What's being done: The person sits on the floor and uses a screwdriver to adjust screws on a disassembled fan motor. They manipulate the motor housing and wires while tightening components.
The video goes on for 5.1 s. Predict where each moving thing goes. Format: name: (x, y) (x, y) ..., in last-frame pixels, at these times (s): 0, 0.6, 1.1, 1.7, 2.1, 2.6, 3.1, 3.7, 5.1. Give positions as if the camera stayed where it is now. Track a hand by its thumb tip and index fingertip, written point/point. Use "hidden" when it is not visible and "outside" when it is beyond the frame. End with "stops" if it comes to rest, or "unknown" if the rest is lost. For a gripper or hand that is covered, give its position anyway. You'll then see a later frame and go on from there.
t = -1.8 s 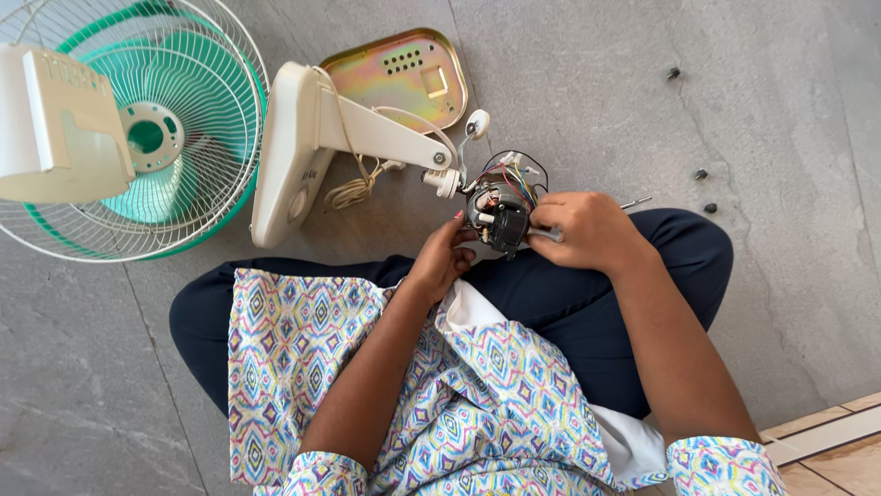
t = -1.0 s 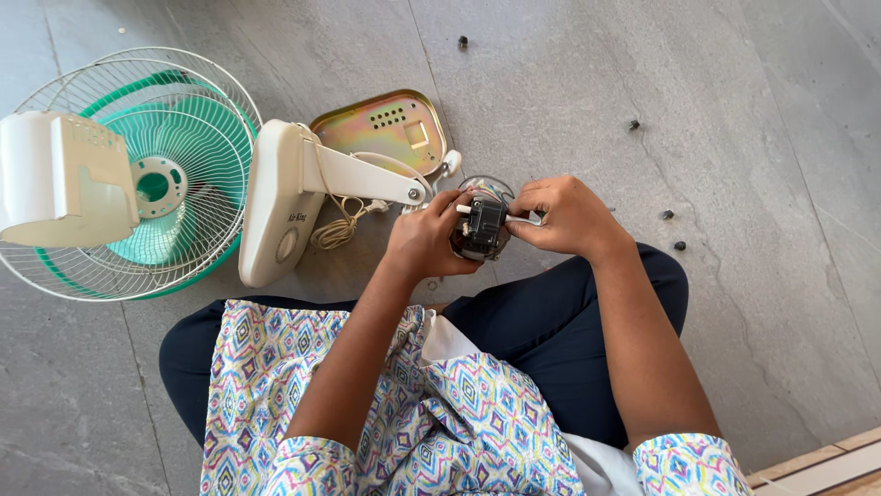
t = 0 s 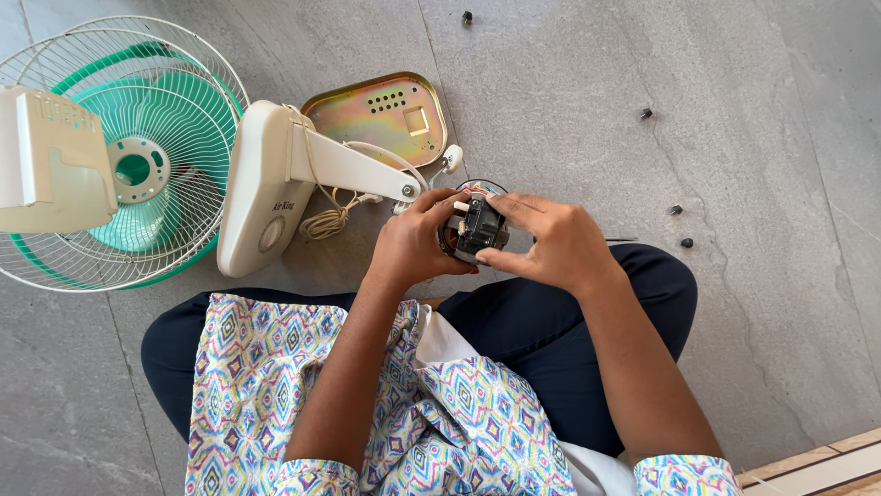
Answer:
left hand: (470, 273)/(464, 201) (454, 273)/(448, 193) (408, 263)/(409, 248) (435, 267)/(433, 262) (432, 275)/(426, 262) (442, 280)/(438, 267) (405, 265)/(417, 251) (449, 272)/(445, 262) (452, 268)/(447, 253)

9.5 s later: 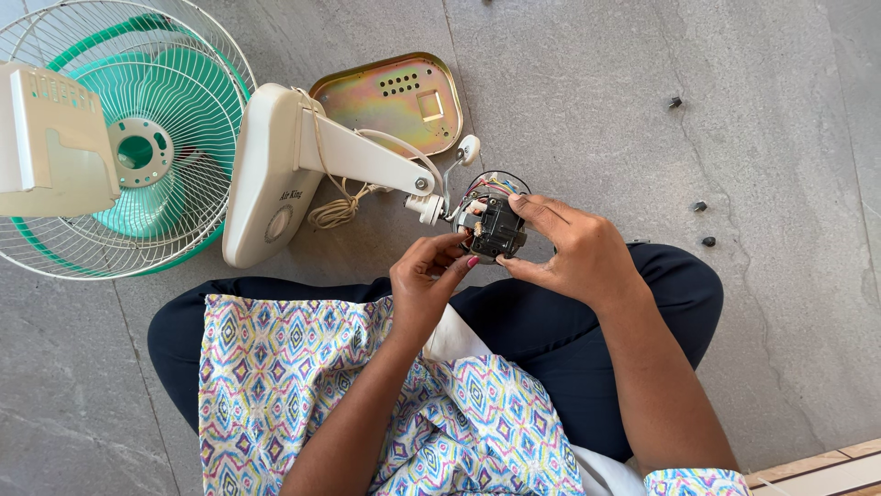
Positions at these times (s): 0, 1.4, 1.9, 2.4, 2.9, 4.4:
left hand: (472, 261)/(464, 234) (435, 267)/(437, 262) (436, 268)/(437, 262) (437, 261)/(425, 260) (458, 275)/(450, 270) (483, 268)/(474, 261)

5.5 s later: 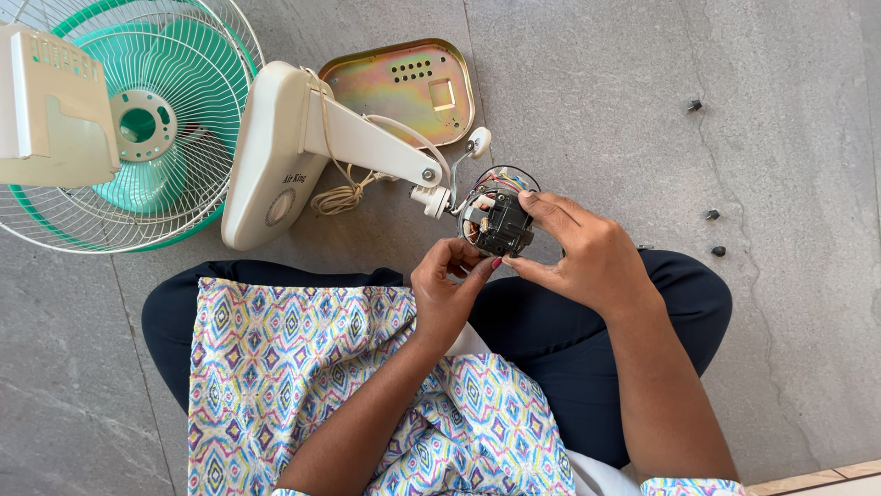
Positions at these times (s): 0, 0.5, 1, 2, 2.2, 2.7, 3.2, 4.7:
left hand: (494, 261)/(476, 257) (498, 261)/(472, 246) (496, 260)/(473, 236) stops

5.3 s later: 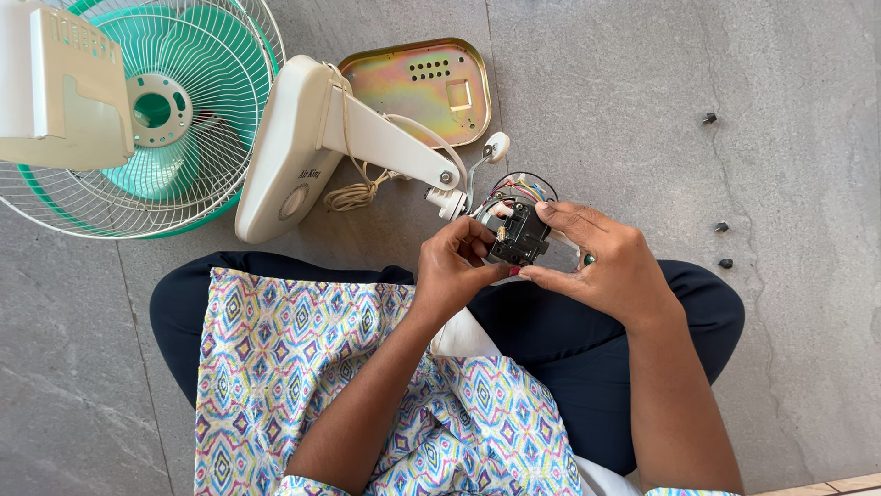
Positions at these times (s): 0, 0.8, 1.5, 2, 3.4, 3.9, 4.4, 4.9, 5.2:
left hand: (513, 269)/(492, 247) (511, 274)/(487, 250) (441, 251)/(433, 236) (452, 257)/(453, 255) (497, 262)/(492, 247) (494, 259)/(493, 240) (493, 263)/(496, 242) (494, 261)/(495, 236) (500, 262)/(500, 235)
right hand: (524, 274)/(541, 210) (543, 258)/(541, 214) (549, 246)/(541, 211) stops

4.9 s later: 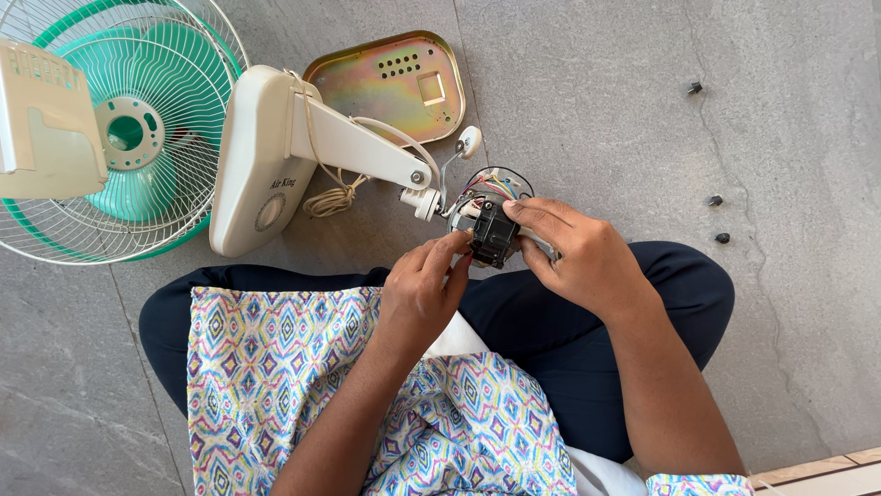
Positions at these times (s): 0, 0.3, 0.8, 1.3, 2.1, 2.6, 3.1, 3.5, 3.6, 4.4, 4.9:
green-handled screwdriver: hidden hidden hidden hidden hidden hidden hidden (632, 342) (600, 379) (475, 367) (468, 376)
right hand: (520, 244)/(509, 207) (519, 244)/(508, 207) (520, 244)/(509, 209) (518, 244)/(508, 209) (520, 245)/(509, 211) (524, 247)/(515, 212) (526, 254)/(517, 216) (613, 292)/(650, 260) (721, 386)/(702, 343) (533, 397)/(504, 352) (511, 402)/(490, 354)

